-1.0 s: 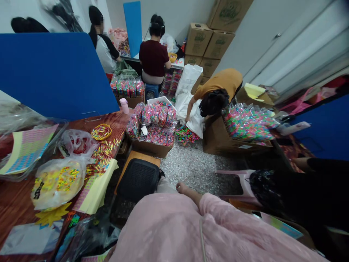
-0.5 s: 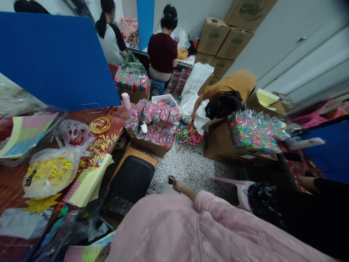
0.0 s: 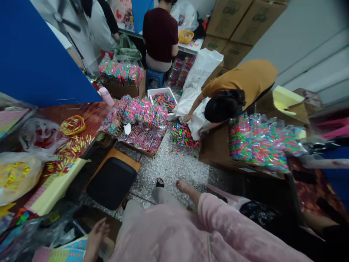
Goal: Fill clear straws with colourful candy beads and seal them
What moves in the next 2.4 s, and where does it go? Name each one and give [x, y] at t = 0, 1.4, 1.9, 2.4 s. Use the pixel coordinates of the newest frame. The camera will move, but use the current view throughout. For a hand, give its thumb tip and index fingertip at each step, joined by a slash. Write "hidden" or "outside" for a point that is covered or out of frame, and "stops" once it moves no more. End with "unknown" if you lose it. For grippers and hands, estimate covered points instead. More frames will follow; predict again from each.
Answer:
left hand: [108, 218]/[107, 220] [163, 162]/[161, 161] [159, 157]/[157, 156] [165, 158]/[163, 157]
right hand: [173, 185]/[175, 185] [183, 157]/[183, 155] [181, 154]/[179, 152] [173, 153]/[173, 153]

